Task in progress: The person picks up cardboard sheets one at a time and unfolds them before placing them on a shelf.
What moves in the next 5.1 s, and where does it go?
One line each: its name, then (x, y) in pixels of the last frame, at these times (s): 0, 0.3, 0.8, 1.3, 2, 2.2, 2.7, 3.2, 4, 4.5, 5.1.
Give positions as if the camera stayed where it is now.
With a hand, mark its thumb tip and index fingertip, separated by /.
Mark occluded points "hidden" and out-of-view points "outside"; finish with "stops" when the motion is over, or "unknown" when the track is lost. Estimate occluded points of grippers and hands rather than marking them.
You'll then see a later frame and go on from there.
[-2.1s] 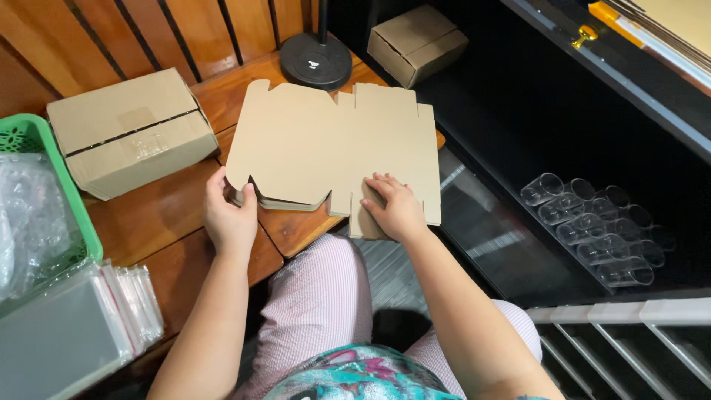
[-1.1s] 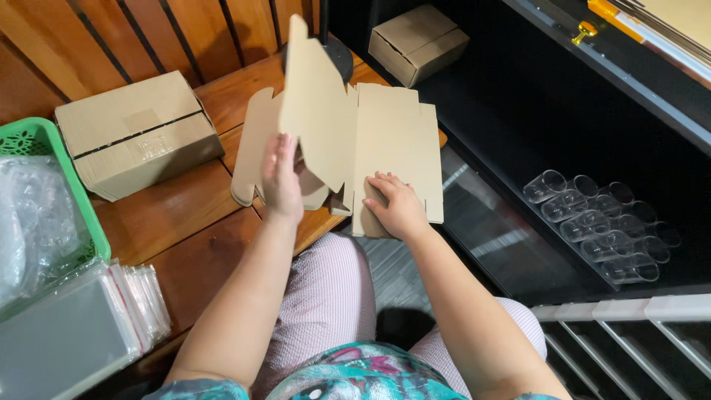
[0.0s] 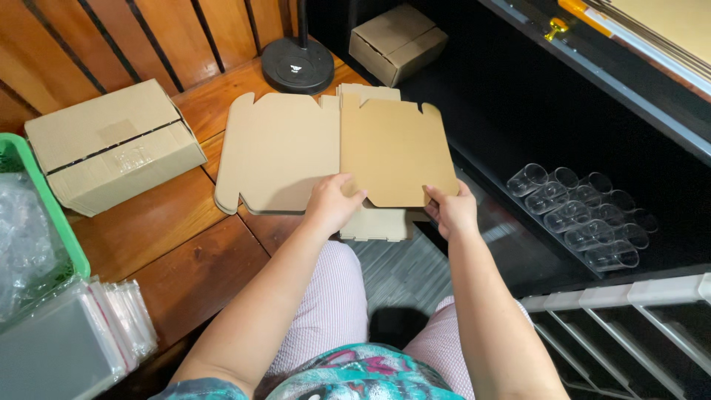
flat die-cut cardboard sheet: (396, 153) (394, 155) (386, 151) (376, 177) (345, 149) (347, 147) (359, 141) (413, 97) outside outside (702, 20)
left hand: (364, 191)/(350, 176) (354, 175)/(341, 167) (347, 172)/(337, 142) (329, 182)/(337, 148) (254, 151)/(285, 137) (246, 159)/(290, 155) (308, 184)/(281, 154) (330, 139)/(306, 97) outside outside outside
right hand: (426, 185)/(443, 175) (425, 191)/(438, 183) (429, 189)/(438, 179) (466, 150)/(478, 126) (434, 175)/(443, 148) (423, 178)/(437, 152) (430, 178)/(450, 149) (513, 181)/(548, 132) outside outside outside

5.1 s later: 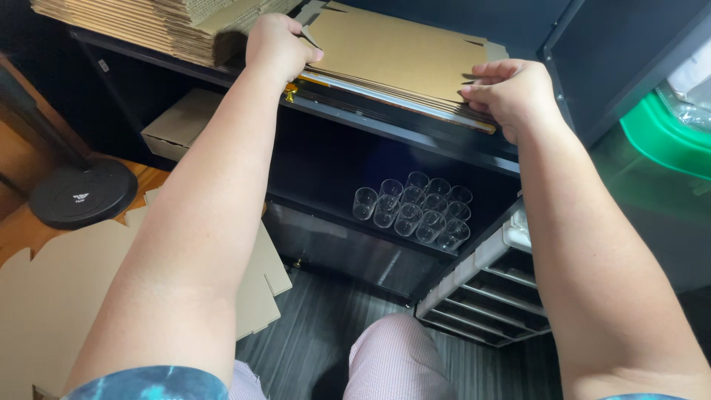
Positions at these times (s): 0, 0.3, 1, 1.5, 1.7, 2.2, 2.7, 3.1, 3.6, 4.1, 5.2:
flat die-cut cardboard sheet: (72, 289) (72, 289) (72, 289) (72, 289) (72, 289) (72, 289) (72, 289) (72, 289) (72, 289) (72, 289) (65, 322)
left hand: (323, 56)/(299, 29) (322, 54)/(301, 34) (306, 34)/(308, 46) (324, 56)/(317, 56) (323, 57)/(318, 58) (317, 54)/(319, 62) (239, 156)/(236, 153) (75, 333)/(62, 330) outside outside outside
right hand: (460, 91)/(471, 72) (458, 94)/(479, 66) (454, 97)/(469, 79) (457, 95)/(470, 80) (455, 95)/(471, 79) (457, 94)/(474, 78) (418, 107)/(420, 100) (272, 224)/(269, 218) (206, 294)/(198, 274) (198, 299)/(193, 281) (201, 300)/(194, 281)

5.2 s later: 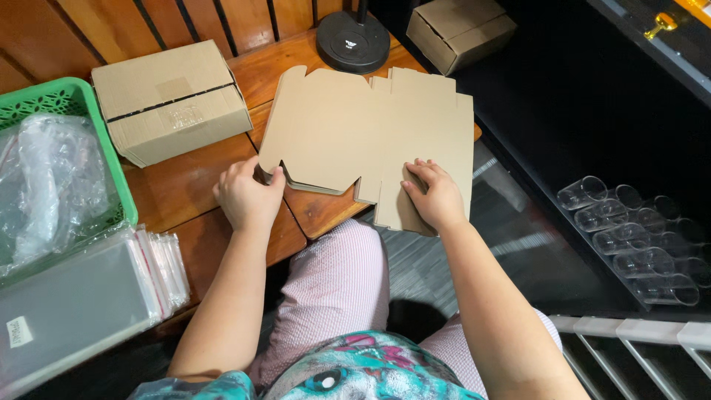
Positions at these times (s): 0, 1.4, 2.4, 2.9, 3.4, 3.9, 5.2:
flat die-cut cardboard sheet: (369, 142) (388, 131) (451, 140) (471, 141) (434, 103) (396, 101) (542, 91)
left hand: (277, 173)/(256, 160) (317, 115)/(358, 100) (418, 156)/(399, 144) (442, 146)/(428, 136) (429, 131)/(408, 123) (405, 128)/(381, 123) (373, 116)/(370, 106)
right hand: (406, 184)/(408, 167) (391, 204)/(410, 163) (425, 176)/(426, 172) (455, 180)/(459, 176) (480, 171)/(509, 183) (443, 178)/(465, 167) outside

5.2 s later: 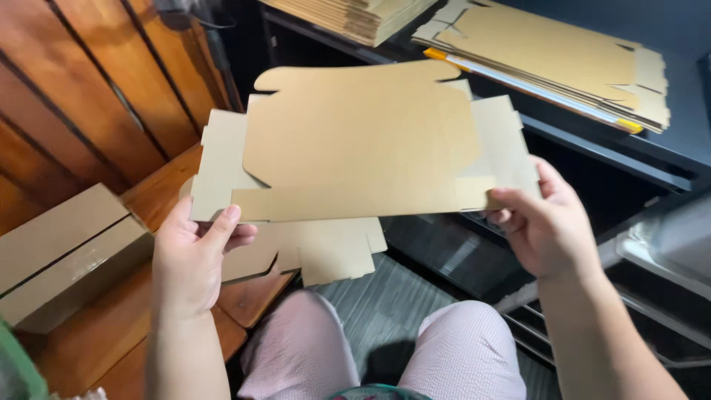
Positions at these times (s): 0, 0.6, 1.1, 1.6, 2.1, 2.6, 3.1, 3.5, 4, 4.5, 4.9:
flat die-cut cardboard sheet: (361, 144) (517, 64) (539, 34) (531, 33) (529, 44) (522, 53) stops
left hand: (233, 208)/(230, 200) (406, 78)/(408, 68) (437, 23)/(429, 17) (436, 21)/(435, 16) (435, 33)/(428, 32) (430, 34)/(399, 21) (339, 139)/(313, 126) (223, 255)/(211, 248) (194, 289)/(167, 280) (191, 286)/(161, 281) (191, 284)/(161, 280)
right hand: (495, 193)/(505, 170) (674, 126)/(700, 119) (659, 91)/(676, 77) (639, 82)/(666, 58) (638, 90)/(698, 57) (640, 93)/(702, 63) (537, 131)/(554, 113) (393, 201)/(391, 195) (315, 252)/(310, 232) (304, 252)/(303, 234) (303, 253)/(304, 235)

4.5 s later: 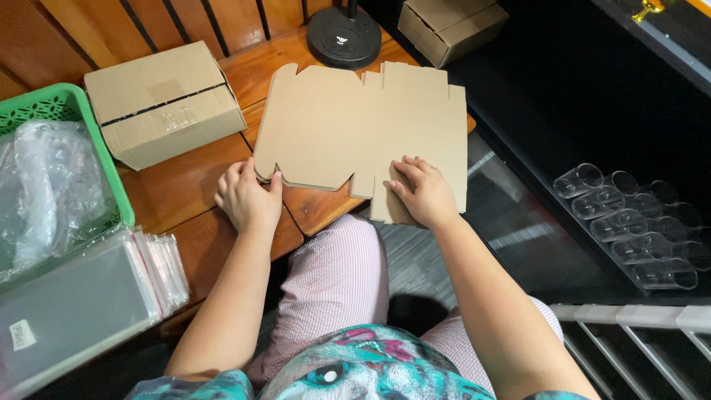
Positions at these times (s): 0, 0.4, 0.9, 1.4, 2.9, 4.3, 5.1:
flat die-cut cardboard sheet: (364, 136) (364, 136) (364, 136) (363, 133) (449, 120) (421, 122) (426, 177)
left hand: (276, 177)/(251, 162) (276, 175)/(251, 161) (274, 173)/(251, 161) (272, 160)/(249, 147) (399, 156)/(392, 144) (383, 131)/(364, 103) (371, 163)/(383, 129)
right hand: (390, 183)/(394, 164) (388, 183)/(394, 165) (389, 183)/(395, 165) (388, 183)/(394, 164) (419, 165)/(438, 155) (476, 158)/(486, 154) (494, 145)/(495, 132)

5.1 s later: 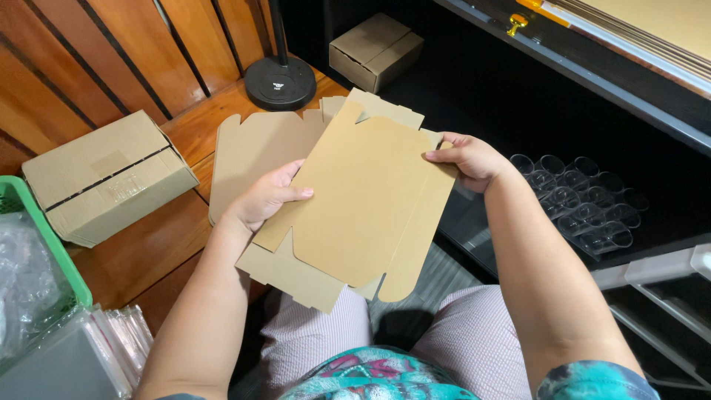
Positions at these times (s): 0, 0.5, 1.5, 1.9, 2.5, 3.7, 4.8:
flat die-cut cardboard sheet: (355, 200) (348, 139) (472, 97) outside outside outside outside
left hand: (315, 194)/(322, 161) (220, 158)/(277, 157) (361, 154)/(329, 91) (541, 16)/outside outside outside outside
right hand: (424, 157)/(423, 145) (433, 150)/(443, 139) (581, 196)/(587, 132) outside outside outside outside

